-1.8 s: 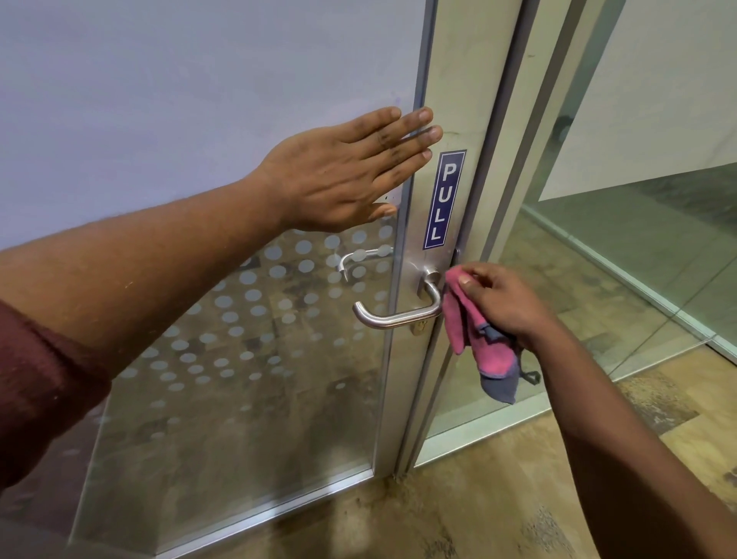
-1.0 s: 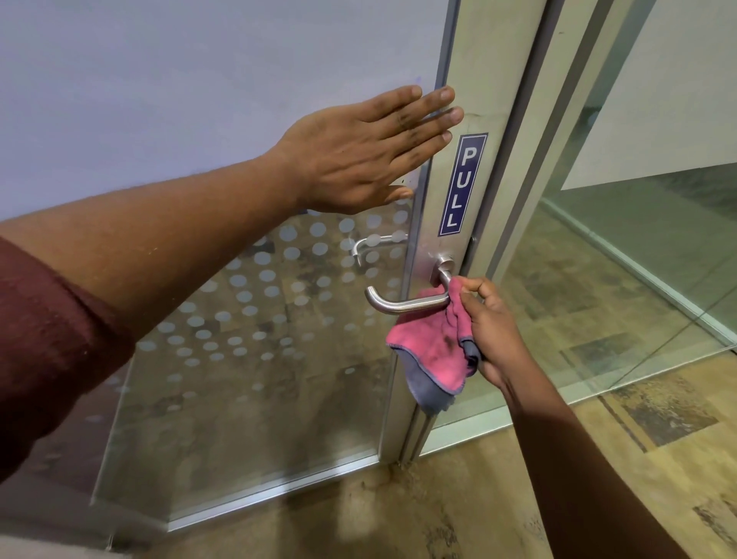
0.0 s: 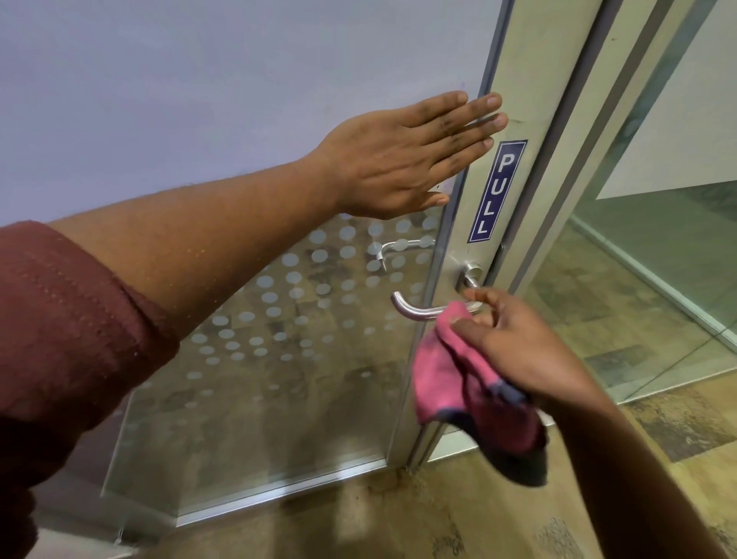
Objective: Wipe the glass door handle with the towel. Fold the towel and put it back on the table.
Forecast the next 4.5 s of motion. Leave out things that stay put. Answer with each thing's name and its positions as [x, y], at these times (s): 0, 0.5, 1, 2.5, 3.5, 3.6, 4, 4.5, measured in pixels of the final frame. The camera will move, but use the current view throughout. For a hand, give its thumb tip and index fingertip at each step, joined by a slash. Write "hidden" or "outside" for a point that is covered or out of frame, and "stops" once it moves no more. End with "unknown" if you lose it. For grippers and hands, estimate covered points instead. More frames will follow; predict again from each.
pink and grey towel: [472, 392] [435, 338] [463, 350] [453, 363] [644, 377] [685, 373] outside outside
left hand: [452, 192]/[496, 126] [452, 193]/[497, 126] [454, 191]/[500, 122] [457, 196]/[500, 123] [595, 303]/[536, 240] [642, 292]/[571, 244] outside outside
right hand: [449, 322]/[449, 308] [391, 306]/[389, 294] [406, 300]/[423, 304] [463, 291]/[449, 283] [719, 327]/[695, 322] outside outside outside

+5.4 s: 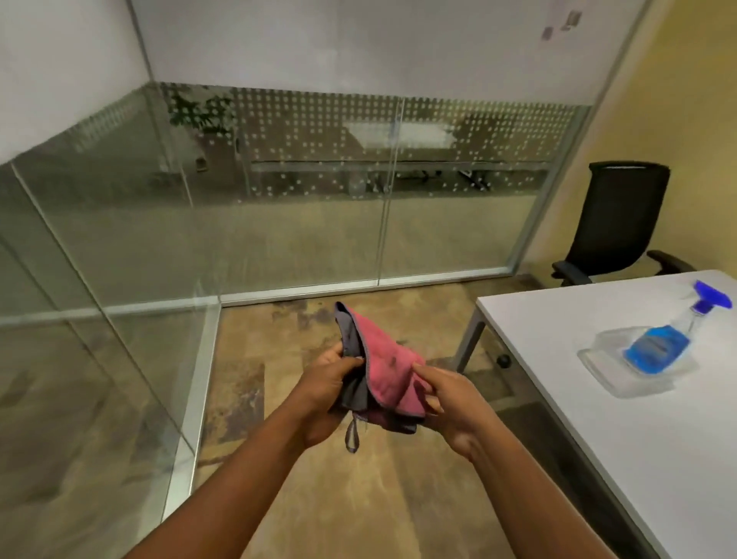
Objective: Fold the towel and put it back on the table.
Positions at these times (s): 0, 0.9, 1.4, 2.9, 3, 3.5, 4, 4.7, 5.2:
pink and grey towel: [381, 373] [563, 299] [605, 279] [683, 262] [674, 262] [647, 271] [663, 278] [659, 287] [645, 274]
left hand: [368, 360]/[379, 346] [552, 284]/[562, 287] [590, 270]/[604, 285] [688, 223]/[686, 242] [691, 222]/[689, 240] [657, 231]/[661, 242] [639, 255]/[640, 272] [628, 264]/[626, 266] [640, 240]/[634, 251]
right hand: [410, 366]/[402, 376] [591, 284]/[589, 282] [590, 286]/[586, 287] outside outside/[724, 264] [691, 269]/[673, 270] [695, 257]/[685, 259] [694, 297]/[694, 290] [679, 298]/[682, 299]

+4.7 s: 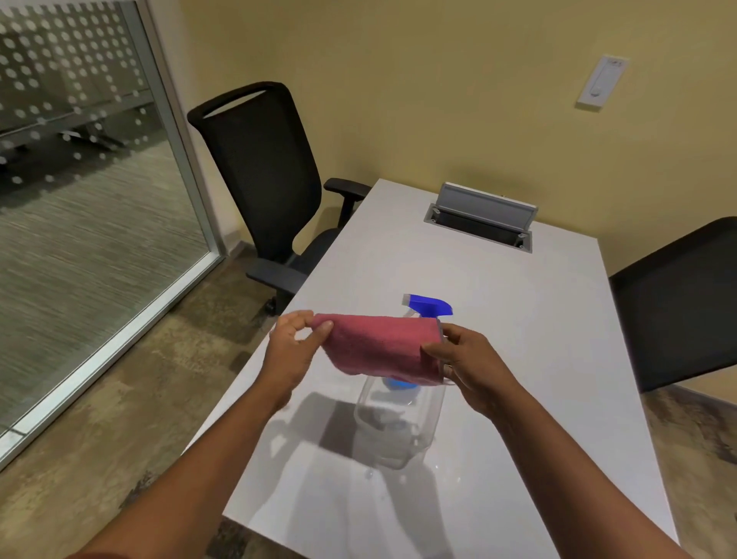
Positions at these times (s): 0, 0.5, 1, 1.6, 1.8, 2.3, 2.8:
pink and grey towel: [382, 346] [359, 352] [394, 367] [398, 382] [393, 379] [380, 365] [391, 388]
left hand: [327, 322]/[326, 321] [321, 302]/[323, 314] [359, 336]/[331, 300] [347, 395]/[359, 349] [348, 372]/[350, 364] [339, 339]/[344, 328] [349, 366]/[350, 357]
right hand: [427, 350]/[419, 330] [414, 364]/[419, 363] [456, 321]/[436, 327] [434, 352]/[442, 340] [422, 367]/[431, 342] [415, 375]/[412, 362] [426, 391]/[432, 390]

